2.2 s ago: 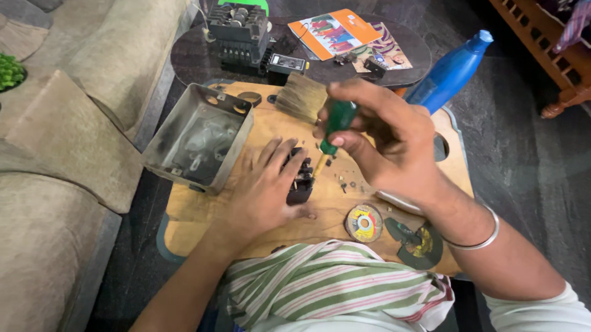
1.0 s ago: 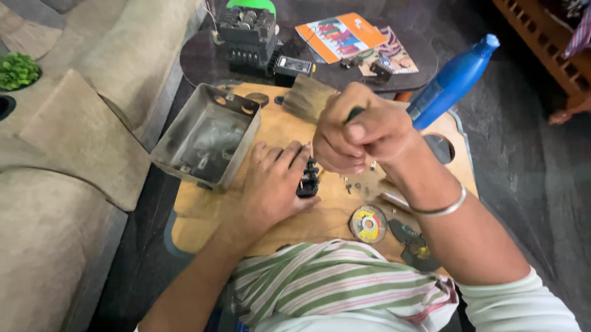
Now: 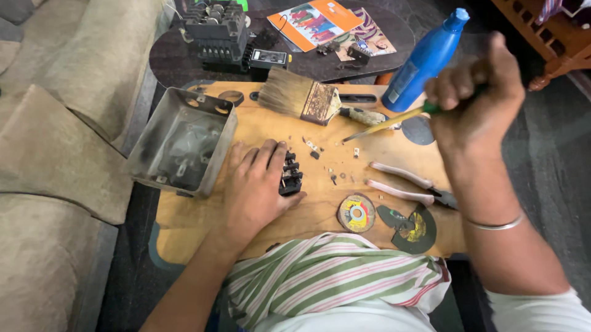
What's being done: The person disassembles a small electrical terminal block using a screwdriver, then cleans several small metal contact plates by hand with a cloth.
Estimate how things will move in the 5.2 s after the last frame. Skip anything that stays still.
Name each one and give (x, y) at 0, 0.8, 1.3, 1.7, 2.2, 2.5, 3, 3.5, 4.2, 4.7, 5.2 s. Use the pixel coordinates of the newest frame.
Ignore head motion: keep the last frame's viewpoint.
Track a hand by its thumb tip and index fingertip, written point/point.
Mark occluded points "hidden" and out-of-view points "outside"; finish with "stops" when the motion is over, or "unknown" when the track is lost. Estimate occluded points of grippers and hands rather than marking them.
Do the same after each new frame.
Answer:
green-handled screwdriver: (417, 112) (401, 153) (369, 140) stops
grey patterned cloth: hidden hidden (375, 165) (375, 165) (376, 139) (447, 100) (390, 101) (384, 128) (357, 143) (395, 154) (401, 164)
left hand: (301, 197)/(282, 145) (348, 195)/(349, 165) (348, 188)/(355, 171) (358, 203)/(363, 167) (336, 188)/(339, 153) (325, 159)/(317, 123) (319, 133)/(323, 112) (384, 175)/(373, 142) (379, 161)/(380, 144) (368, 188)/(382, 168) (301, 174)/(284, 140)
right hand: (503, 43)/(485, 90) (430, 159)/(434, 152) (389, 137)/(389, 138) (336, 193)/(341, 188) (397, 143)/(407, 144) (457, 148)/(471, 138) (420, 149)/(410, 141) (396, 143)/(405, 140) (387, 163)/(381, 148) (420, 135)/(425, 154) (387, 154)/(393, 135)

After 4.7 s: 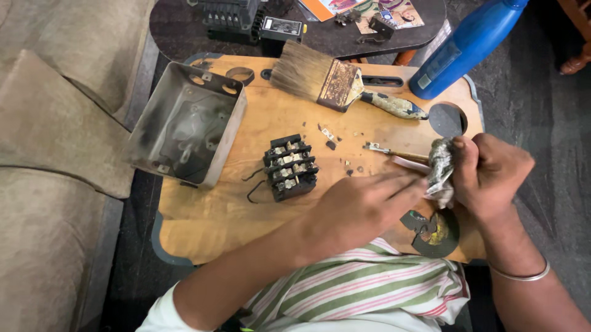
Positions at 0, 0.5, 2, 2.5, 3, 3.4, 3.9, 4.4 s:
grey patterned cloth: (441, 172) (447, 183) (487, 179) stops
small yellow-labelled grinding disc: (373, 217) (373, 217) (373, 217) (374, 221) (416, 181) (377, 161) (385, 159) (384, 168)
small metal contact plate: (373, 145) (373, 145) (378, 170) (376, 163) (375, 161) (368, 154) (370, 160) (371, 163)
left hand: (399, 205)/(420, 184) (317, 178)/(298, 137) (377, 170)/(374, 158) (362, 162)/(368, 154) (364, 159)/(369, 159) (361, 157)/(361, 159) (361, 162)/(362, 164) (364, 167)/(365, 165)
right hand: (460, 134)/(462, 155) (415, 153)/(425, 130) (382, 177)/(389, 166) (371, 220)/(367, 196) (422, 155)/(413, 153) (389, 123)/(391, 136) (404, 116)/(407, 123) (393, 126)/(403, 133)

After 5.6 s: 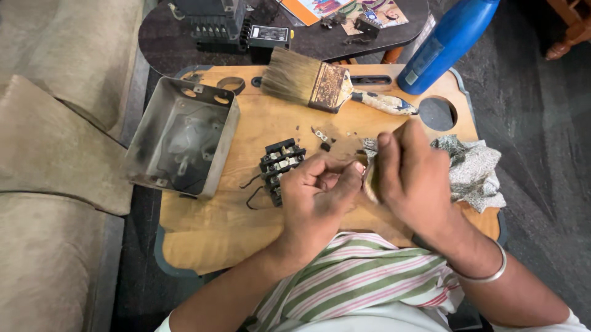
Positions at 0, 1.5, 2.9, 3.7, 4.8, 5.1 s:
small yellow-labelled grinding disc: (371, 183) (378, 192) (377, 196) (381, 195) (379, 194) (377, 199)
left hand: (357, 171)/(357, 170) (361, 173)/(362, 175) (367, 180)/(366, 182) (365, 178)/(365, 179) (365, 174)/(365, 178) (365, 173)/(365, 176)
right hand: (379, 142)/(392, 154) (389, 148)/(401, 153) (385, 151)/(400, 143) (381, 157)/(399, 150) (379, 158)/(391, 147) (375, 165)/(388, 151)

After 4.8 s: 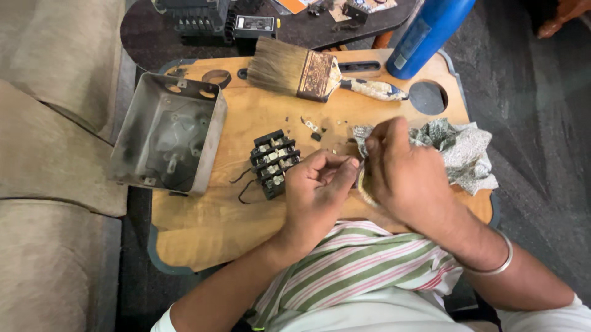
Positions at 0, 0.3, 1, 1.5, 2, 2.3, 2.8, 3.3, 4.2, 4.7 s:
small yellow-labelled grinding disc: (366, 185) (364, 190) (365, 182) (381, 186) (388, 183) (378, 186) (386, 181) (378, 183) stops
left hand: (354, 166)/(355, 169) (353, 165)/(354, 168) (349, 162)/(351, 169) (353, 165)/(361, 166) (358, 167)/(366, 165) (362, 175)/(362, 163) (351, 165)/(358, 161) (354, 169)/(359, 165) stops
right hand: (367, 149)/(379, 137) (364, 157)/(376, 142) (369, 143)/(382, 134) (369, 151)/(396, 145) (382, 163)/(389, 155) (384, 171)/(382, 160) (368, 187)/(376, 166) (365, 186)/(374, 168) (357, 187)/(369, 174) (361, 183)/(374, 171)

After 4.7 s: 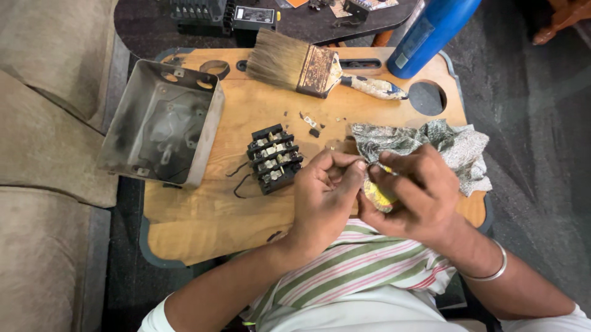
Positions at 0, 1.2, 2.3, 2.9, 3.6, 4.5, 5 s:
small yellow-labelled grinding disc: (380, 188) (381, 194) (424, 169) (386, 192) (389, 195) (414, 172) (407, 192)
small metal contact plate: (363, 165) (363, 163) (366, 162) (365, 163) (368, 163) (367, 153) (379, 158)
left hand: (361, 168)/(362, 166) (362, 167)/(362, 164) (357, 157)/(360, 149) (362, 171)/(360, 161) (363, 168)/(362, 166) (352, 159)/(353, 158) (367, 165)/(369, 162)
right hand: (364, 184)/(378, 173) (360, 191)/(381, 181) (399, 182)/(414, 140) (366, 192)/(380, 171) (365, 188)/(377, 167) (402, 182)/(416, 146) (384, 170)/(381, 162)

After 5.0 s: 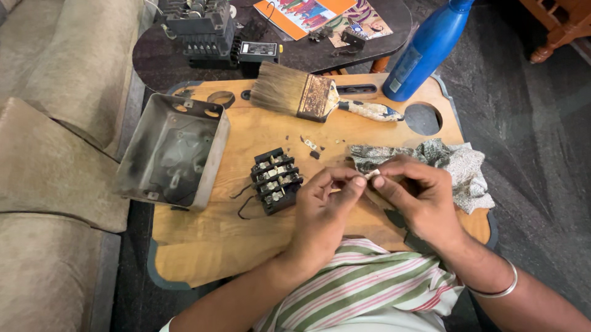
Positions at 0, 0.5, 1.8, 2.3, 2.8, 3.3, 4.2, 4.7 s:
small yellow-labelled grinding disc: (383, 196) (383, 196) (373, 178) (367, 174) (365, 180) (359, 179) (359, 179) (404, 139)
small metal contact plate: (371, 174) (376, 186) (354, 169) stops
left hand: (360, 182)/(362, 178) (377, 208)/(378, 175) (358, 186)/(351, 159) (346, 175)/(354, 166) (344, 176)/(348, 171) (344, 172)/(347, 166) (343, 172)/(343, 167) (344, 173)/(351, 173)
right hand: (378, 185)/(374, 178) (383, 187)/(382, 191) (374, 158)/(376, 156) (366, 156)/(378, 149) (370, 165)/(373, 156) (374, 155)/(378, 150) (368, 157)/(373, 153) (426, 103)/(427, 103)

